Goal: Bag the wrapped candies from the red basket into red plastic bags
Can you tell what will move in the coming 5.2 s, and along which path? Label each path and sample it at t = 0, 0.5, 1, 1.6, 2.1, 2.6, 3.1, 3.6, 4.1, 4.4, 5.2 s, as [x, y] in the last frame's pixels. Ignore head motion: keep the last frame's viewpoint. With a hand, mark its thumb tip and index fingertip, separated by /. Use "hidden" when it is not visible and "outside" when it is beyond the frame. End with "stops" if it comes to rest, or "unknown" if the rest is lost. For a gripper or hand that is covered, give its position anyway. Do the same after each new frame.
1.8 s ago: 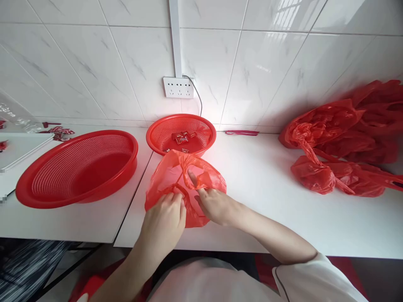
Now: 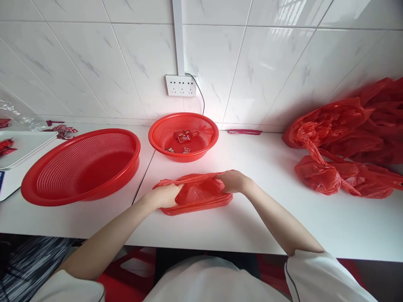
red plastic bag: [195, 193] [199, 192] [198, 187] [201, 176] [206, 167] stops
small red basket: [183, 136] [183, 136] [183, 136] [183, 133] [186, 116] [202, 117] [195, 119] [190, 118] [201, 120] [199, 122] [189, 118]
dark red and white wrapped candy: [171, 150] [171, 150] [171, 150] [170, 149] [174, 148] [184, 150] [179, 150] [177, 149] [183, 150] [183, 152] [178, 150]
small wrapped candy: hidden hidden hidden hidden hidden hidden hidden hidden hidden [204, 161] [222, 158]
left hand: [181, 205]/[186, 197] [182, 206]/[194, 180] [187, 187]/[189, 177] [177, 158]/[181, 157] [185, 161]/[185, 157] [191, 164]/[194, 161] [187, 163]/[191, 161] [186, 161]/[189, 160] [190, 164]/[191, 162] [187, 164]/[189, 162] [184, 161]/[185, 159]
right hand: [223, 189]/[219, 186] [218, 200]/[207, 177] [218, 185]/[211, 176] [214, 165]/[205, 160] [217, 158]/[211, 155] [206, 164]/[208, 145] [216, 158]/[207, 151] [215, 162]/[211, 162] [206, 161]/[206, 148] [217, 161]/[209, 158] [223, 157]/[217, 157]

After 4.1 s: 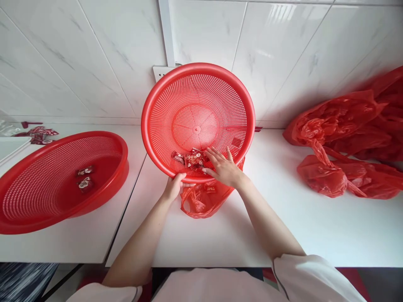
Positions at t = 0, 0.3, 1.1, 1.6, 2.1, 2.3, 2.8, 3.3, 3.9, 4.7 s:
small red basket: [198, 123] [195, 125] [183, 121] [190, 120] [192, 121] [191, 119] [191, 119] [194, 120] [194, 121] [189, 118]
red wrapped candy: hidden hidden hidden hidden hidden hidden hidden [198, 157] [206, 173] [216, 160]
red wrapped candy: hidden hidden hidden [202, 162] [210, 163] [209, 161] [212, 168] [216, 195] hidden hidden
small wrapped candy: hidden [202, 168] [222, 166] [217, 181] [217, 181] [217, 181] [217, 181] [217, 181] hidden hidden
left hand: [186, 173]/[188, 169] [183, 172]/[185, 169] [179, 169]/[180, 165] [184, 170]/[185, 166] [184, 171]/[185, 167] [183, 170]/[185, 166] [184, 170]/[186, 166] [186, 171]/[187, 166] [185, 170]/[185, 165] [181, 170]/[181, 164]
right hand: [204, 169]/[204, 153] [217, 167]/[208, 164] [224, 165]/[217, 164] [212, 165]/[207, 160] [209, 169]/[203, 162] [212, 162]/[209, 152] [214, 166]/[213, 161] [211, 163]/[207, 163] [207, 176]/[197, 172] [218, 161]/[217, 166]

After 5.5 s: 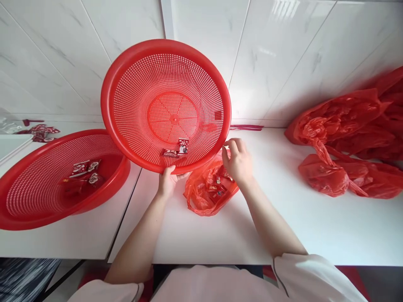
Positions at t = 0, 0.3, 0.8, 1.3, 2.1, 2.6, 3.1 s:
small red basket: [167, 109] [189, 112] [199, 119] [180, 112] [216, 126] [183, 128] [181, 132]
dark red and white wrapped candy: [169, 154] [176, 154] [186, 159] [180, 154] [196, 165] [205, 170] [205, 191]
dark red and white wrapped candy: [183, 147] [191, 150] [203, 172] [220, 173] hidden hidden hidden
left hand: [176, 165]/[179, 159] [184, 169]/[184, 163] [184, 170]/[186, 164] [176, 166]/[174, 157] [192, 173]/[194, 167] [172, 164]/[175, 162] [169, 162]/[172, 160]
right hand: [225, 149]/[222, 146] [203, 164]/[202, 153] [200, 177]/[196, 169] [218, 176]/[214, 174] [198, 181]/[194, 161] [210, 171]/[200, 167] [222, 175]/[216, 172]

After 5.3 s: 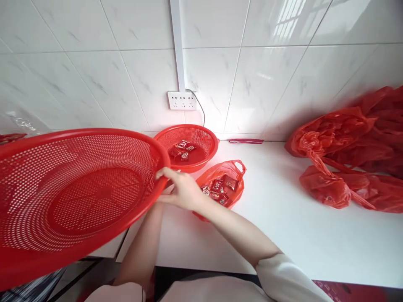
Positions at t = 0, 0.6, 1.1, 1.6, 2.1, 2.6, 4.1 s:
red plastic bag: [220, 189] [220, 189] [220, 189] [214, 188] [206, 201] [204, 194] [222, 171]
large red basket: [79, 197] [102, 178] [95, 178] stops
right hand: [153, 199]/[156, 182] [126, 198]/[136, 176] [224, 163]/[229, 148] [260, 145]/[266, 129] [218, 157]/[209, 147] [231, 158]/[234, 148] [293, 131]/[272, 153]

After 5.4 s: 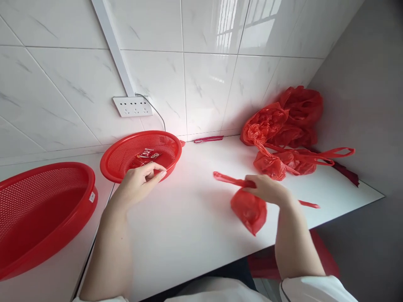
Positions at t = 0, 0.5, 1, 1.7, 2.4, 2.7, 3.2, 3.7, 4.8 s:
red plastic bag: [249, 206] [298, 188] stops
red bag stuffed with bags: [264, 125] [264, 125] [246, 137] [208, 163] [210, 155] stops
red plastic bag: hidden hidden hidden [187, 171] [162, 199] [162, 203] [163, 208] [176, 224] [165, 224]
left hand: [164, 174]/[164, 176] [166, 176]/[167, 178] [164, 176]/[165, 179] [191, 179]/[189, 165] [158, 177]/[171, 180] [152, 196]/[164, 193] [140, 219]/[148, 203] [170, 210]/[173, 222] [154, 232]/[151, 237]
right hand: [248, 187]/[250, 189] [251, 148]/[249, 149] unknown

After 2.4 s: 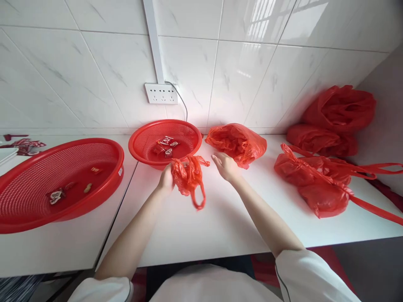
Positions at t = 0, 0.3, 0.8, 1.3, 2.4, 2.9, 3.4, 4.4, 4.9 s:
small red basket: [165, 143] [165, 143] [165, 143] [165, 143] [165, 143] [165, 143] [165, 143] [165, 143] [175, 135]
red plastic bag: [188, 176] [185, 182] [186, 186] [198, 201] [183, 202] stops
red and white wrapped candy: hidden hidden hidden hidden hidden hidden [165, 141] [166, 137] [181, 159]
left hand: [179, 159]/[191, 165] [172, 176]/[182, 175] [162, 192]/[170, 181] [188, 191]/[188, 202] [170, 208]/[167, 212] [174, 207]/[172, 203] [171, 224]/[179, 188] [159, 169]/[165, 168] [167, 177]/[172, 175]
right hand: [214, 159]/[212, 160] [198, 185]/[198, 188] [206, 184]/[203, 184] [211, 180]/[211, 183] [202, 196]/[199, 193] [198, 199]/[188, 201] unknown

